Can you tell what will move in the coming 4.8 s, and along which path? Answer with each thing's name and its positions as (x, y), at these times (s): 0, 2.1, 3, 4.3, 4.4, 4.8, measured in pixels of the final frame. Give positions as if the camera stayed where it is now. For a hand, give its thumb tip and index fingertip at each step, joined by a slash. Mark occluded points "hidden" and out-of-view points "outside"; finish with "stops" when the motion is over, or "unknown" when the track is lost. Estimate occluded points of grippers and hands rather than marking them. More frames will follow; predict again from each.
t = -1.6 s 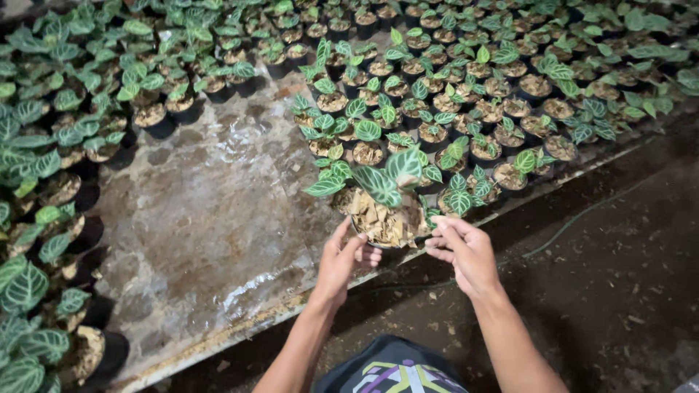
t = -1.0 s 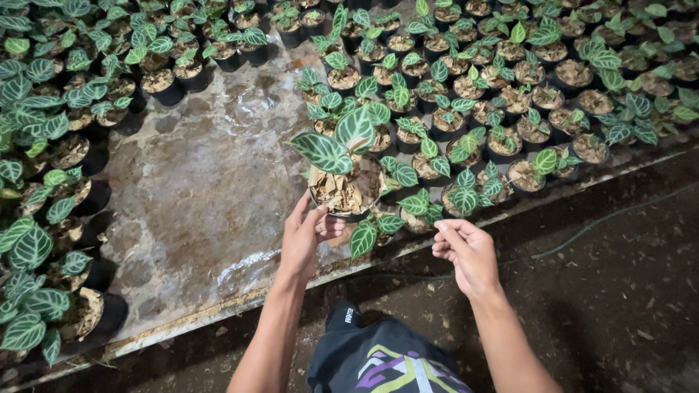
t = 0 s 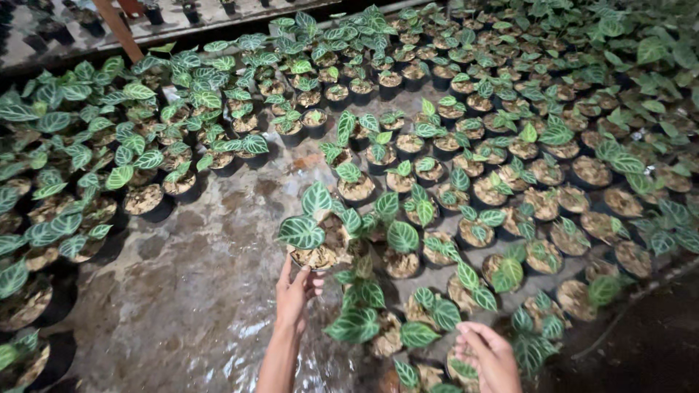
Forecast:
potted plant with white-veined leaves: (319, 238) (343, 240) stops
left hand: (307, 268)/(296, 250) (286, 243)/(288, 241) (387, 368)/(372, 347) outside outside outside
right hand: (468, 333)/(461, 327) (420, 295)/(423, 290) (466, 353)/(466, 323) outside outside outside

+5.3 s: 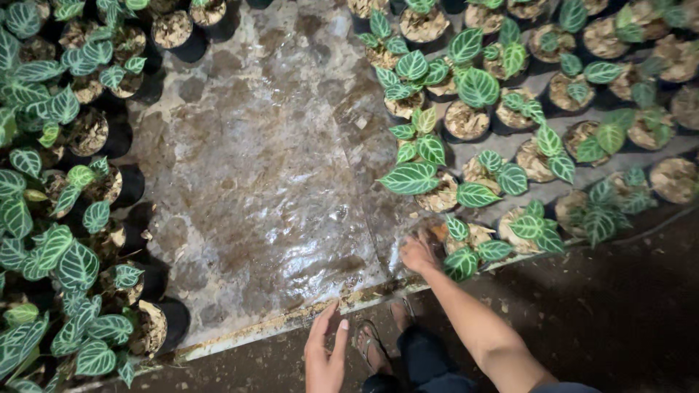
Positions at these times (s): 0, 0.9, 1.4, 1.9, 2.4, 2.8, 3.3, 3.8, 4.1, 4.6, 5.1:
left hand: (344, 323)/(335, 303) (344, 332)/(334, 315) (344, 346)/(335, 330) (342, 378)/(332, 359) outside outside outside outside outside outside outside
right hand: (401, 254)/(400, 252) (402, 245)/(408, 223) (403, 242)/(413, 220) (362, 336)/(352, 309) outside outside outside outside outside outside (211, 370)/(210, 368)

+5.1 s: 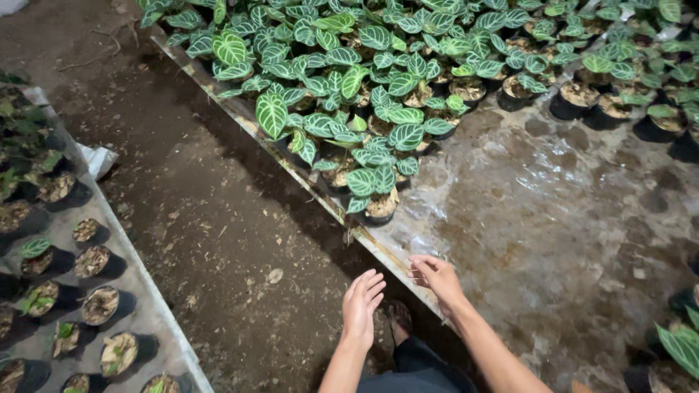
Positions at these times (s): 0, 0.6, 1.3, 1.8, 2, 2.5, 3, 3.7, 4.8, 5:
potted plant with white-veined leaves: (377, 200) (377, 200) (377, 200) (380, 204) (383, 212) (395, 230) (424, 267) (406, 271) (474, 323) (498, 352)
left hand: (364, 276)/(374, 269) (351, 272)/(357, 272) (353, 260)/(357, 261) (350, 269)/(356, 266) (352, 267)/(358, 267) (340, 270)/(349, 268) (353, 275)/(364, 272) (358, 273)/(372, 267) (386, 283)/(392, 287) (403, 290)/(409, 295)
right hand: (417, 261)/(410, 260) (401, 228)/(400, 226) (391, 215)/(392, 208) (395, 220)/(394, 214) (402, 228)/(400, 220) (416, 252)/(413, 245) (445, 291)/(440, 283) (437, 294)/(430, 284) (479, 354)/(475, 348) (493, 383)/(494, 378)

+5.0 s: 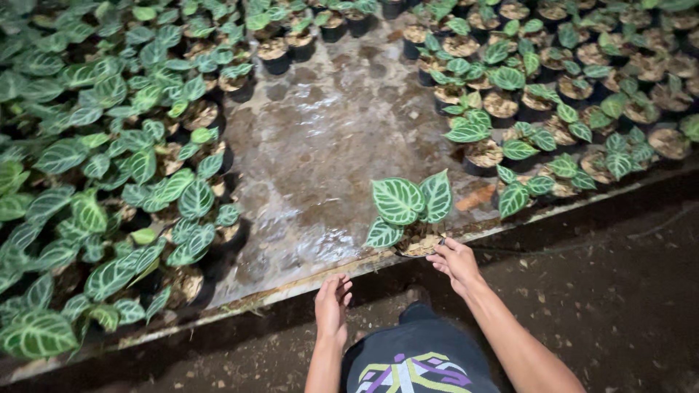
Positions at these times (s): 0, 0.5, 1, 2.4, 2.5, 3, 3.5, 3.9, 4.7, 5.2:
potted plant with white-veined leaves: (416, 231) (463, 222) (464, 211) (474, 208) (474, 208) (474, 208) (474, 208) hidden hidden hidden
left hand: (334, 279)/(342, 275) (383, 247)/(390, 245) (390, 236)/(396, 233) (394, 232)/(399, 230) (392, 233)/(397, 231) (379, 237)/(385, 233) (328, 266)/(334, 260) (279, 314)/(286, 304) (239, 340)/(243, 328) (223, 302)/(226, 295)
right hand: (437, 247)/(434, 243) (476, 239)/(482, 234) (473, 225)/(480, 222) (472, 229)/(472, 231) (465, 231)/(460, 235) (433, 204)/(427, 208) (382, 202)/(376, 206) (327, 227)/(321, 233) (285, 241)/(284, 245) (258, 222)/(257, 227)

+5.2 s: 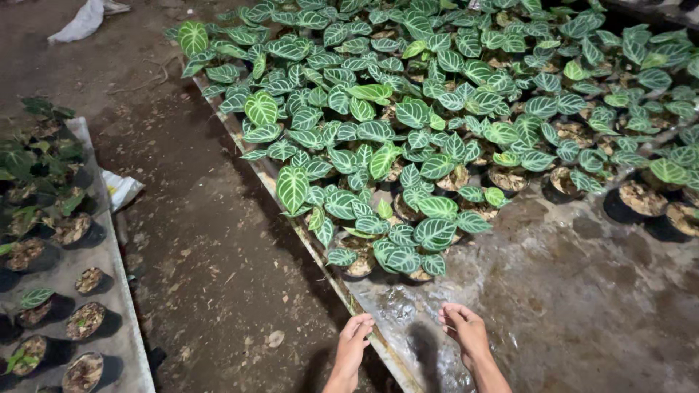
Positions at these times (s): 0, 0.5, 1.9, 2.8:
potted plant with white-veined leaves: (418, 265) (418, 265) (428, 260) (436, 276)
left hand: (366, 322)/(372, 318) (375, 313)/(373, 304) (392, 321)/(392, 320) (389, 324)/(391, 319)
right hand: (450, 309)/(443, 308) (442, 293)/(437, 290) (430, 268)/(432, 266) (443, 287)/(446, 284)

